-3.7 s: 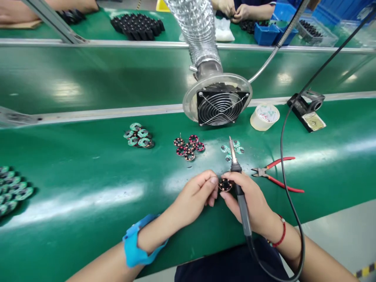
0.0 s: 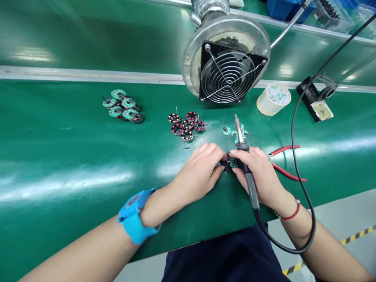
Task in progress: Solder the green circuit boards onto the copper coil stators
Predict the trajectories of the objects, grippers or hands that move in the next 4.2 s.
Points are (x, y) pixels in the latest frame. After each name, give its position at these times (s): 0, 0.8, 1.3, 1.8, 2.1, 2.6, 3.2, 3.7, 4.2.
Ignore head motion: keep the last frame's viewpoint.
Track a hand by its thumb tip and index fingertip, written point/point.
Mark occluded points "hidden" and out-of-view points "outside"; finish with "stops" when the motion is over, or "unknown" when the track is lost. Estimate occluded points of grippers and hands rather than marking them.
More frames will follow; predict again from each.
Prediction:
soldering iron: (248, 174) (251, 176) (256, 182) (294, 192) (289, 191) (285, 191) (263, 181) (251, 173) (249, 178)
right hand: (235, 167)/(227, 154) (238, 163)/(232, 151) (242, 169)/(233, 156) (272, 194)/(263, 172) (265, 194)/(257, 173) (261, 194)/(257, 173) (247, 168)/(245, 148) (235, 168)/(231, 147) (235, 169)/(230, 150)

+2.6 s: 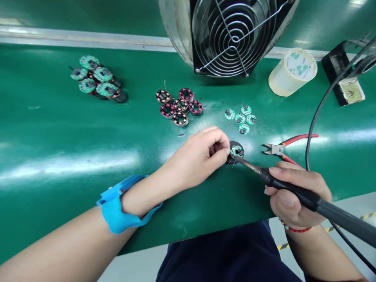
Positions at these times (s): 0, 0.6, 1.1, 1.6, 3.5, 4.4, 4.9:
soldering iron: (309, 199) (276, 180) (260, 168) (257, 173) (313, 192) (311, 183) (254, 169)
left hand: (224, 149)/(224, 155) (224, 149)/(226, 155) (224, 152)/(224, 158) (229, 155)/(232, 160) (224, 151)/(224, 159) (224, 151)/(224, 160) (226, 149)/(224, 155)
right hand: (273, 196)/(270, 171) (254, 161)/(254, 137) (240, 160)/(235, 135) (239, 162)/(234, 139) (277, 190)/(271, 165) (275, 166)/(284, 138) (235, 159)/(230, 142)

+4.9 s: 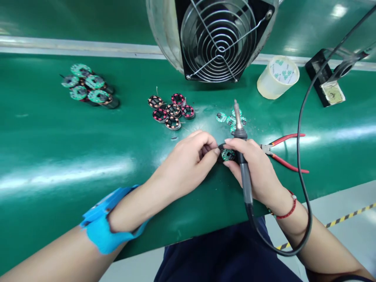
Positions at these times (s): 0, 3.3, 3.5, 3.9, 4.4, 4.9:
soldering iron: (244, 168) hidden (295, 175) (243, 169) (257, 170) (266, 179)
round green circuit board: (228, 155) (229, 154) (228, 155) (226, 155) (235, 159) (248, 165)
left hand: (217, 151)/(216, 156) (218, 151)/(218, 161) (217, 152)/(216, 161) (216, 151)/(217, 159) (229, 157)/(234, 152) (231, 159)/(237, 150)

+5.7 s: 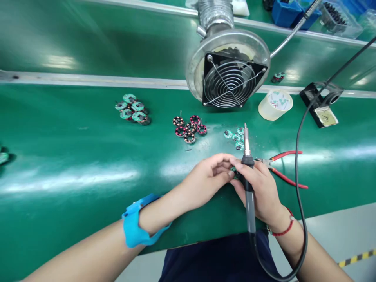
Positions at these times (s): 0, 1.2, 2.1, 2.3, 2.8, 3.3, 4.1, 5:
soldering iron: (249, 192) (261, 185) (249, 185) (248, 186) (250, 187) (247, 176) (272, 177) (276, 176)
copper coil stator: (231, 172) hidden (153, 124) stops
round green circuit board: (234, 171) hidden (148, 120) stops
copper coil stator: (178, 121) (177, 121) (234, 173) (236, 175) (234, 176) (234, 166) stops
round green circuit board: (240, 146) (240, 146) (240, 146) (240, 146) (240, 146) (240, 147) (241, 150) (256, 162)
left hand: (238, 172)/(242, 166) (188, 126)/(181, 119) (234, 172)/(226, 179) (234, 173)/(223, 181) (229, 168)/(220, 177) (214, 149)/(210, 158) (241, 150)/(238, 148) (236, 177)/(239, 162)
right hand: (235, 179)/(233, 162) (244, 175)/(246, 159) (233, 183)/(233, 163) (233, 182)/(232, 165) (234, 184)/(233, 168) (236, 173)/(230, 159) (257, 165)/(261, 150) (252, 169)/(267, 149)

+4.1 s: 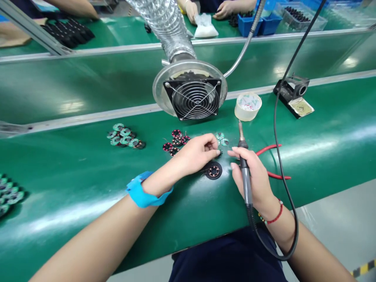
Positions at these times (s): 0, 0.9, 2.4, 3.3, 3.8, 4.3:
soldering iron: (246, 172) (246, 171) (224, 175) (220, 176) (224, 178) (249, 185)
round green circuit board: (219, 153) (225, 161) (205, 169) stops
left hand: (220, 153)/(215, 152) (216, 179)/(218, 165) (204, 169)/(206, 173) (206, 169)/(208, 171) (206, 167)/(206, 171) (204, 168)/(204, 172)
right hand: (233, 165)/(230, 150) (228, 169)/(231, 148) (217, 173)/(205, 157) (212, 168)/(202, 157) (216, 170)/(205, 160) (235, 188)/(229, 171)

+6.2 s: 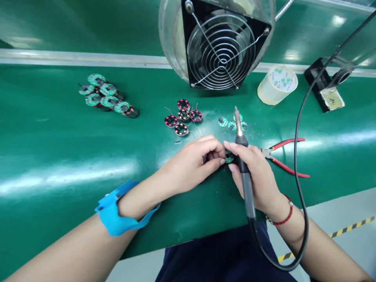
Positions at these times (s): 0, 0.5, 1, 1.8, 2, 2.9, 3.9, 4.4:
soldering iron: (246, 174) (251, 182) (294, 191) (289, 184) (249, 169) (243, 168) (270, 176) (292, 182)
right hand: (232, 166)/(223, 145) (236, 170)/(228, 153) (263, 187)/(253, 163) (260, 174)/(268, 146) (236, 165)/(229, 142) (230, 162)/(224, 143) unknown

